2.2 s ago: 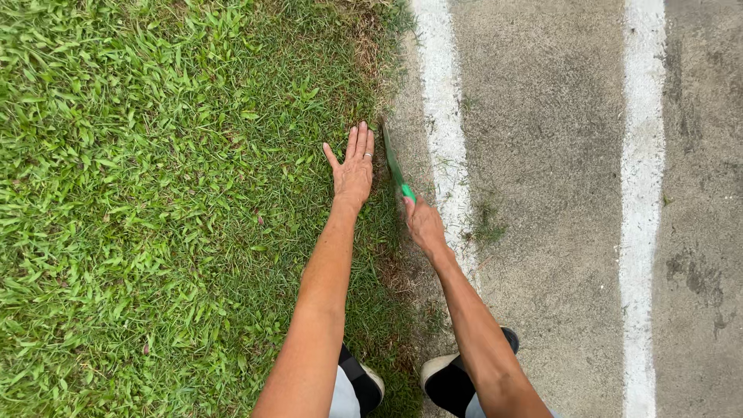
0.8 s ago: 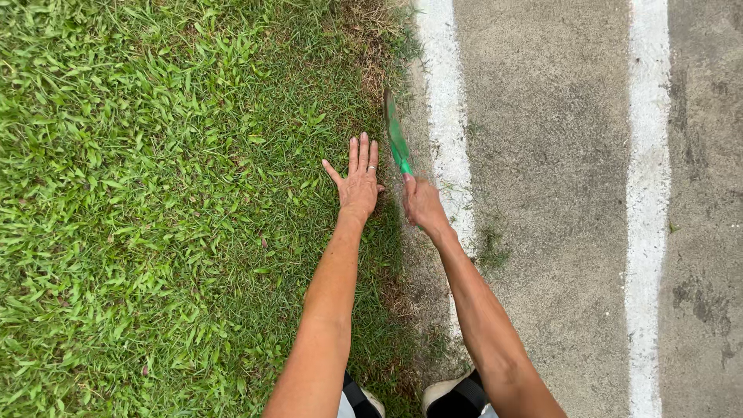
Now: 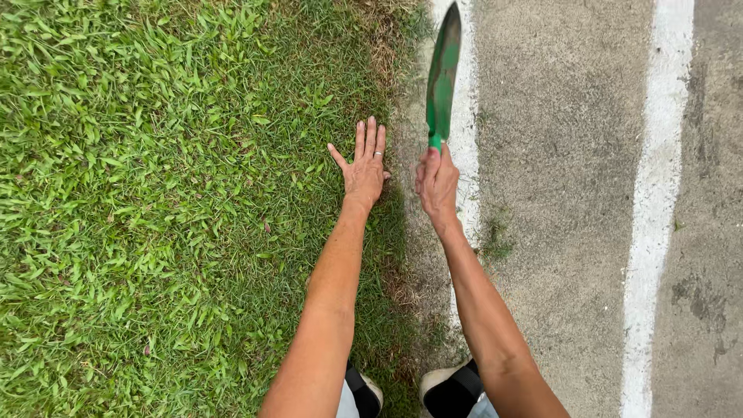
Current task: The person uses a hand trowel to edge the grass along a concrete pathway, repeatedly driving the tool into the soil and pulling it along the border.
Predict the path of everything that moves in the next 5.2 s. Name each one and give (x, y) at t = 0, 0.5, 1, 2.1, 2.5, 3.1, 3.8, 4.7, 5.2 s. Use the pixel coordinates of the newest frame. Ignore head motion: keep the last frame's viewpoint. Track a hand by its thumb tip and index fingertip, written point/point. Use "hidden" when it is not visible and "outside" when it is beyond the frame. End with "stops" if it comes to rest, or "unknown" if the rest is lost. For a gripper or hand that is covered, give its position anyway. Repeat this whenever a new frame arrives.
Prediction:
green hand trowel: (439, 107) (414, 140) (432, 97) (413, 131) (410, 127) (407, 141) (416, 155) (418, 130) (415, 140)
left hand: (386, 174)/(381, 126) (390, 178)/(383, 129) (390, 177)/(386, 128) (392, 183)/(386, 134) (391, 185)/(384, 139) (384, 168)/(384, 121) (365, 170)/(391, 130) (376, 157)/(400, 125) (394, 168)/(395, 146)
right hand: (430, 146)/(419, 160) (414, 156)/(414, 172) (432, 133)/(424, 152) (415, 149)/(417, 164) (409, 145)/(409, 161) (413, 157)/(413, 168) (420, 177)/(422, 197) (417, 150)/(420, 160) (415, 157)/(417, 184)

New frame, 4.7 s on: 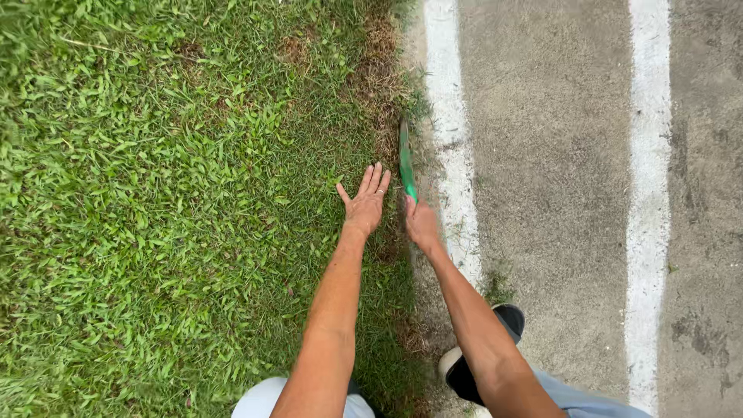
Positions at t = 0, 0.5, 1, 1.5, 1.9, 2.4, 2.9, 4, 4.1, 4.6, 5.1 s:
green hand trowel: (407, 172) (405, 180) (418, 180) (437, 119) (428, 123) (431, 125) (432, 83) (428, 134) (436, 141) (423, 163) (426, 157)
left hand: (367, 198)/(390, 168) (385, 207)/(386, 186) (373, 190)/(392, 153) (385, 196)/(396, 154) (382, 195)/(399, 155) (381, 191)/(400, 155) (387, 188)/(402, 153) (383, 190)/(404, 152) (385, 192)/(404, 156) (383, 189)/(398, 152) (386, 196)/(399, 158)
right hand: (406, 191)/(410, 199) (405, 196)/(408, 221) (421, 202)/(422, 217) (447, 165)/(435, 177) (442, 156)/(441, 173) (440, 146)/(433, 166) (443, 120)/(436, 140) (427, 150)/(432, 152) (439, 166)/(441, 178) (422, 183)/(425, 194) (426, 178)/(429, 193)

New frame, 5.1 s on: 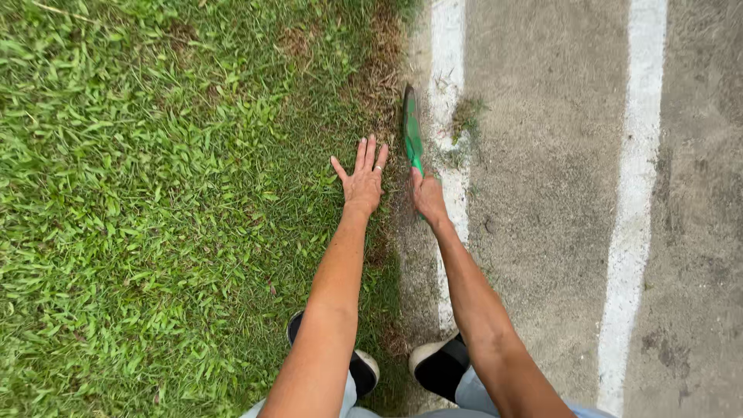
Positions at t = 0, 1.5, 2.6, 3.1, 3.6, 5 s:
green hand trowel: (413, 143) (415, 144) (412, 164) (410, 132) (442, 72) (416, 81)
left hand: (371, 183)/(386, 143) (370, 178)/(386, 136) (376, 173)/(376, 125) (375, 171)/(376, 123) (376, 174)/(379, 126) (376, 151)/(377, 99)
right hand: (412, 165)/(414, 180) (415, 173)/(414, 175) (415, 186)/(415, 193) (413, 154)/(416, 157) (438, 114)/(432, 124) (415, 104)/(416, 117)

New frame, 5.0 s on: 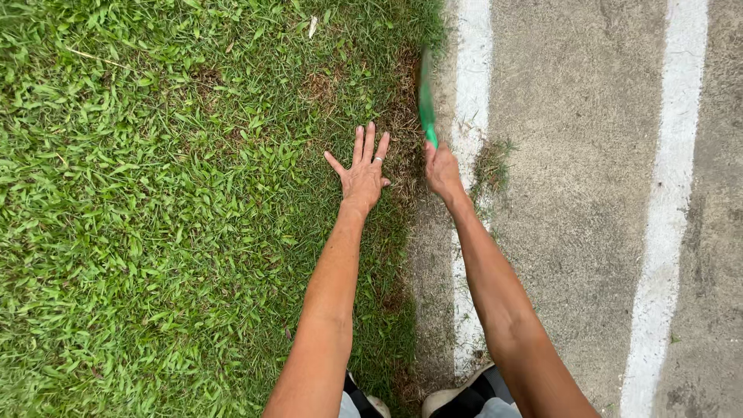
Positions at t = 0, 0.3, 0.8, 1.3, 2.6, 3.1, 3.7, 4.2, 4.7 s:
green hand trowel: (427, 116) (458, 83) (438, 99) (469, 136) (422, 116) (425, 114) (490, 54) (435, 63) (460, 17)
left hand: (386, 181)/(389, 132) (385, 176)/(391, 126) (385, 174)/(390, 126) (374, 175)/(389, 131) (380, 143)/(383, 114) (398, 110)/(414, 77) (388, 97)/(411, 67) (389, 95)/(411, 65) (386, 88)/(418, 55)
right hand: (426, 137)/(426, 150) (446, 121)/(444, 124) (442, 128)/(438, 139) (465, 165)/(464, 180) (420, 139)/(419, 151) (425, 128)/(429, 137) (462, 90)/(450, 86) (438, 85)/(436, 99) (451, 59)/(442, 67)

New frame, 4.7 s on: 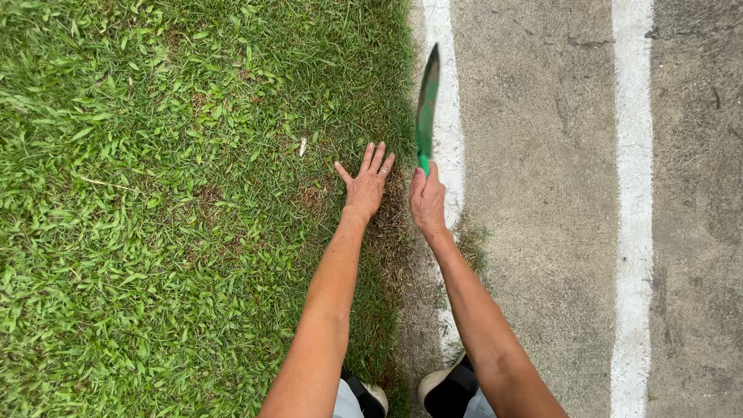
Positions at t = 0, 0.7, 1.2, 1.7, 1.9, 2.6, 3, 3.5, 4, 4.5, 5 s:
green hand trowel: (425, 132) (410, 161) (471, 153) (413, 176) (429, 130) (424, 125) (424, 125) (414, 151) (430, 144) (418, 171) (438, 149)
left hand: (366, 182)/(394, 154) (387, 182)/(394, 141) (381, 176)/(396, 148) (374, 171)/(392, 143) (374, 171)/(393, 144) (376, 174)/(395, 148) (373, 174)/(398, 145) (375, 170)/(395, 146) (371, 170)/(397, 142) (370, 169)/(397, 142) (369, 178)/(398, 152)
right hand: (421, 169)/(415, 170) (411, 190)/(411, 199) (453, 199)/(445, 191) (423, 195)/(424, 207) (431, 192)/(427, 200) (424, 170)/(421, 176) (425, 160)/(423, 167) (420, 174)/(425, 187) (433, 183)/(430, 188) (423, 196)/(426, 211) (448, 210)/(456, 180)

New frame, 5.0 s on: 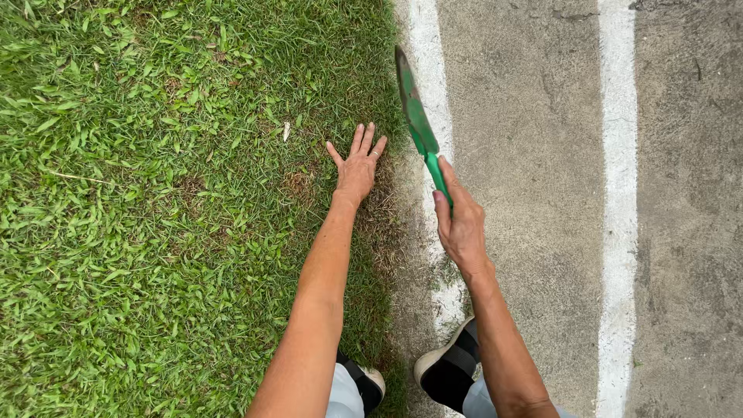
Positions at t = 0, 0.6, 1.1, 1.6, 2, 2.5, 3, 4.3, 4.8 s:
green hand trowel: (424, 135) (406, 152) (412, 130) (420, 104) (413, 103) (418, 102) (396, 124) (405, 145) (421, 130)
right hand: (437, 196)/(443, 166) (424, 192)/(423, 168) (424, 173)/(423, 146) (423, 162)/(432, 131) (418, 156)/(422, 126) (418, 159)/(425, 130) (403, 154)/(401, 127) (418, 183)/(416, 161) (434, 184)/(434, 157)

